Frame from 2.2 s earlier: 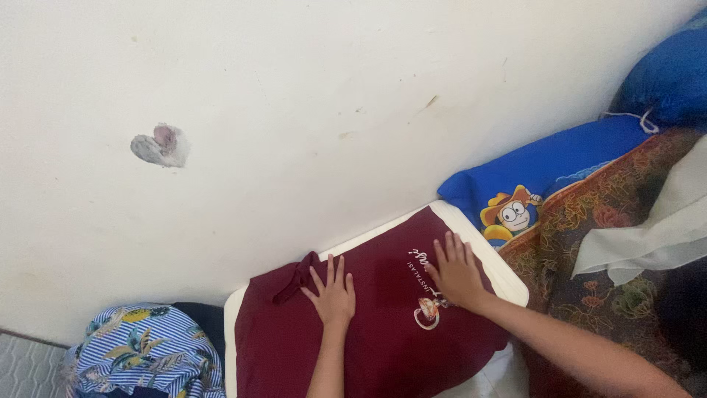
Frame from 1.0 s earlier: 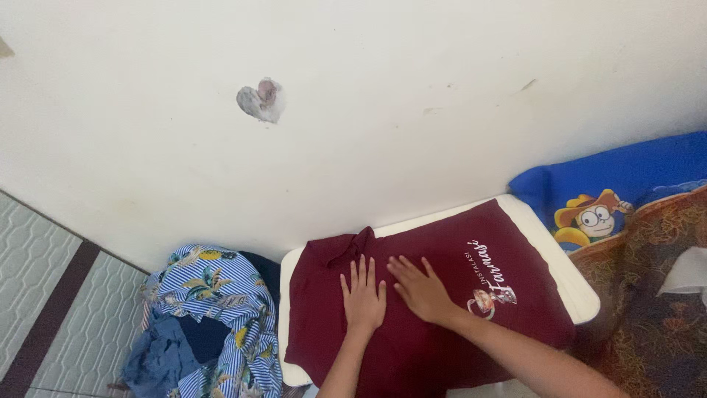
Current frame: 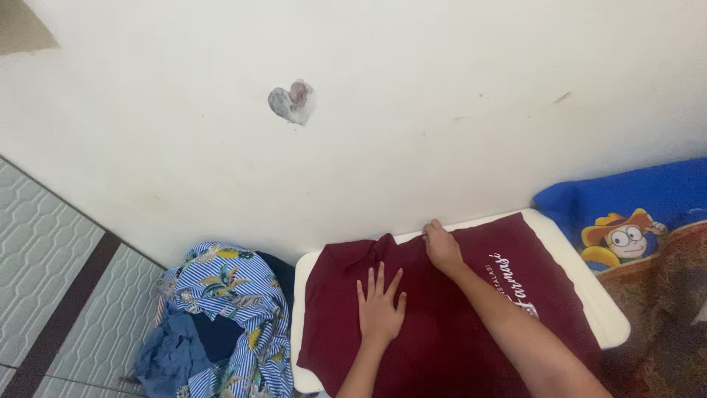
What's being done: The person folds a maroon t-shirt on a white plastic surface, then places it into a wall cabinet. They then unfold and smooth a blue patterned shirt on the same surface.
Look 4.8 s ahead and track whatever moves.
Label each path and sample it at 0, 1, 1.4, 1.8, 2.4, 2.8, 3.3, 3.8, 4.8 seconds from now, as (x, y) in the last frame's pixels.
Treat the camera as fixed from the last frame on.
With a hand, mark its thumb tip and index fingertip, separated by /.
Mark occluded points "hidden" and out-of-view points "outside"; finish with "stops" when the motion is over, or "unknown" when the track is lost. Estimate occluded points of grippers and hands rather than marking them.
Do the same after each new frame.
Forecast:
left hand: (405, 292)/(400, 269) (410, 291)/(400, 268) (445, 320)/(429, 289) (472, 333)/(457, 298) (525, 369)/(519, 320) (455, 306)/(444, 280) (413, 294)/(404, 270) (381, 309)/(357, 291) (323, 298)/(325, 310)
right hand: (427, 236)/(426, 236) (481, 268)/(484, 248) (461, 306)/(455, 279) (519, 269)/(520, 253) (539, 252)/(551, 249) (465, 301)/(463, 271) (509, 277)/(510, 251) (439, 314)/(428, 288) (344, 341)/(332, 314)

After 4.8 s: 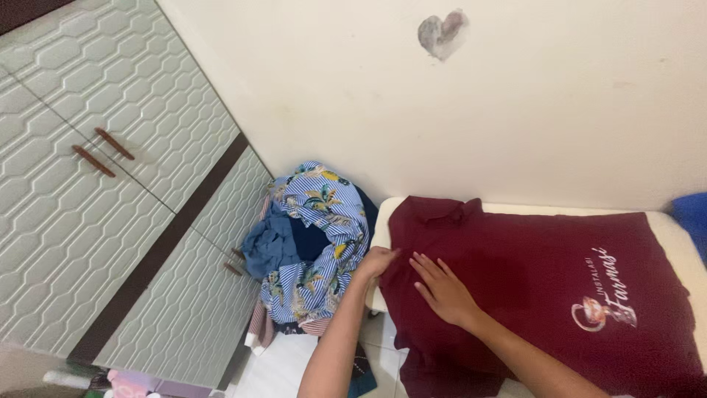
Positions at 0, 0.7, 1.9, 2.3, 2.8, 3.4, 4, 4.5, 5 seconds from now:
maroon t-shirt: (530, 298) (522, 294) (518, 288) (526, 292) (510, 297) (510, 297) (510, 297) (509, 298) (508, 291)
left hand: (396, 249)/(395, 260) (382, 261)/(380, 267) (376, 244)/(372, 244) (375, 235)/(374, 229) (438, 257)/(425, 232) (454, 256)/(444, 232) (442, 235)/(434, 222) (437, 233)/(436, 208) (433, 219)/(429, 197)
right hand: (415, 284)/(410, 259) (411, 281)/(403, 258) (401, 294)/(393, 271) (401, 292)/(396, 269) (482, 267)/(483, 244) (548, 254)/(558, 234) (560, 242)/(563, 218) (558, 238)/(564, 226) (588, 217)/(581, 226)

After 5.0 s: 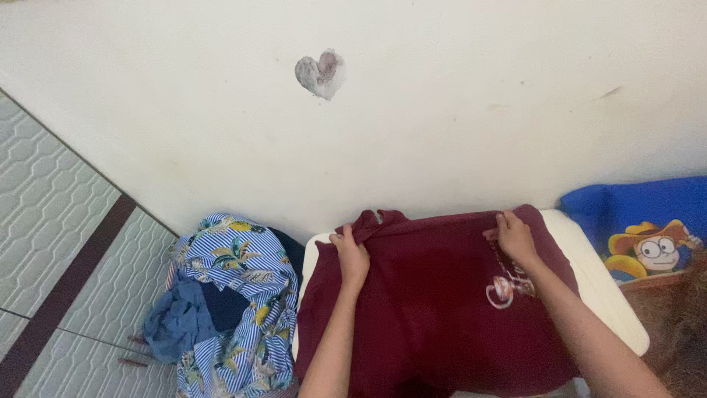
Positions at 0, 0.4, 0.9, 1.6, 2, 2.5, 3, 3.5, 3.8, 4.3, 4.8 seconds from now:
maroon t-shirt: (444, 301) (437, 299) (440, 313) (438, 329) (434, 329) (437, 331) (429, 331) (428, 327) (433, 321) (438, 321) (440, 302)
left hand: (359, 244)/(350, 222) (356, 244)/(351, 219) (346, 251)/(345, 234) (393, 272)/(380, 270) (460, 302)/(454, 271) (463, 308)/(448, 271) (465, 306)/(449, 270) unknown
right hand: (498, 213)/(495, 221) (494, 213)/(498, 207) (518, 249)/(519, 234) (538, 304)/(524, 292) (530, 325)/(536, 314) (486, 286)/(491, 259) (528, 260)/(531, 253) (540, 272)/(541, 256) (538, 241)/(552, 226) (540, 242)/(550, 235) (536, 224)/(550, 221)

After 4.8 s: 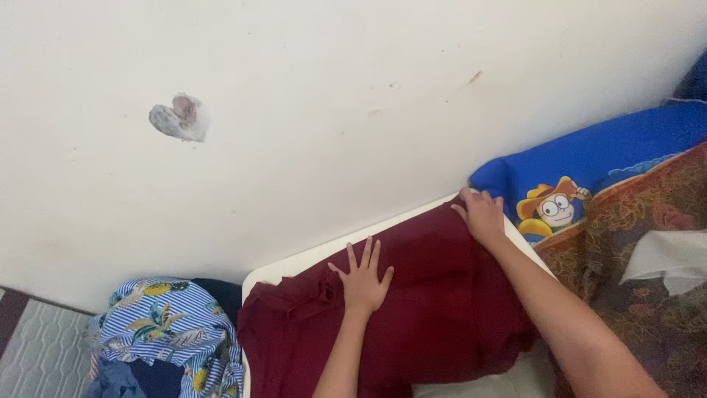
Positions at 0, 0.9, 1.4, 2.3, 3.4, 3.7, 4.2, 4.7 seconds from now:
left hand: (393, 267)/(377, 242) (384, 260)/(378, 241) (405, 260)/(394, 236) (446, 272)/(442, 248) (440, 270)/(441, 248) (443, 270)/(443, 248) (478, 279)/(477, 248) (477, 281)/(487, 257)
right hand: (452, 206)/(463, 199) (409, 258)/(404, 235) (478, 229)/(486, 221) (485, 244)/(491, 249) (473, 274)/(478, 257) (509, 287)/(505, 275) (484, 262)/(489, 247) (484, 278)/(501, 269)

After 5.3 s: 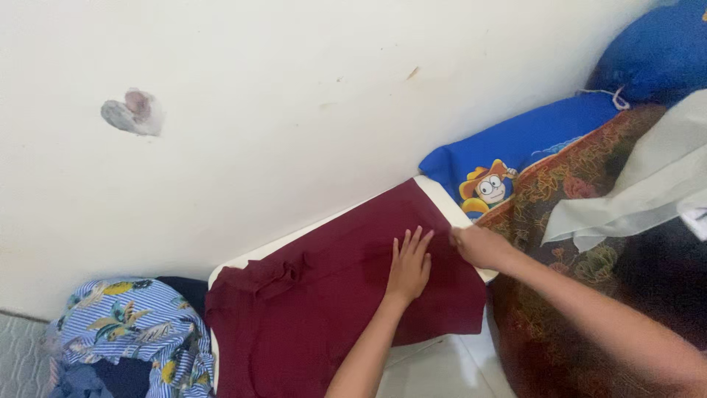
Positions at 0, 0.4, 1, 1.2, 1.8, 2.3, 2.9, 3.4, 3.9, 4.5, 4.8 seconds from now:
maroon t-shirt: (342, 287) (344, 297) (344, 297) (344, 297) (356, 296) (363, 292) (367, 284) (362, 284) stops
left hand: (429, 257)/(431, 235) (376, 270)/(368, 247) (326, 284)/(320, 262) (264, 298)/(249, 278) (240, 316)/(228, 304) (223, 303)/(218, 306) (219, 302)/(217, 304) (210, 297)/(200, 298) (235, 288)/(226, 286) (272, 303)/(264, 283) (305, 361)/(297, 329)
right hand: (460, 241)/(459, 243) (399, 244)/(399, 220) (356, 254)/(354, 232) (315, 286)/(306, 250) (302, 293)/(296, 284) (314, 319)/(302, 320) (311, 318)/(302, 319) (267, 289)/(262, 274) (275, 289)/(267, 268) (328, 264)/(308, 253) (343, 298)/(316, 299)

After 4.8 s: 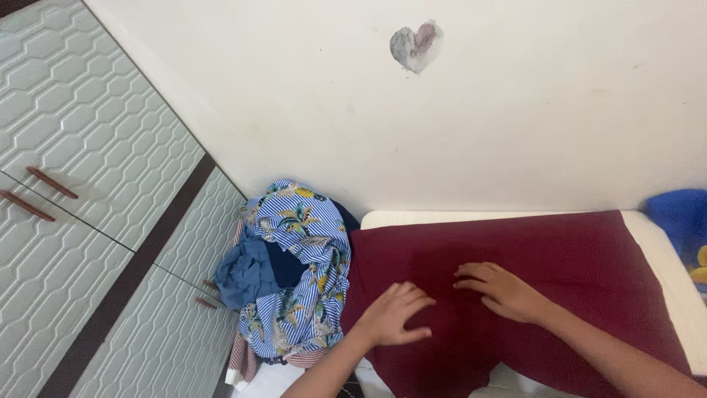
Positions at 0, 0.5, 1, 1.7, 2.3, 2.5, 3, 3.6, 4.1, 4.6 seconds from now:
left hand: (430, 333)/(429, 301) (415, 317)/(406, 313) (398, 254)/(390, 245) (406, 273)/(403, 257) (392, 245)/(380, 233) (387, 237)/(388, 228) (388, 254)/(382, 246) (421, 265)/(418, 240) (424, 257)/(423, 233) (513, 267)/(507, 242)
right hand: (482, 298)/(454, 283) (468, 290)/(455, 285) (455, 256)/(462, 249) (449, 253)/(451, 246) (454, 237)/(461, 234) (454, 237)/(462, 233) (454, 243)/(458, 237) (465, 266)/(462, 244) (538, 262)/(545, 238) (539, 257)/(543, 234)

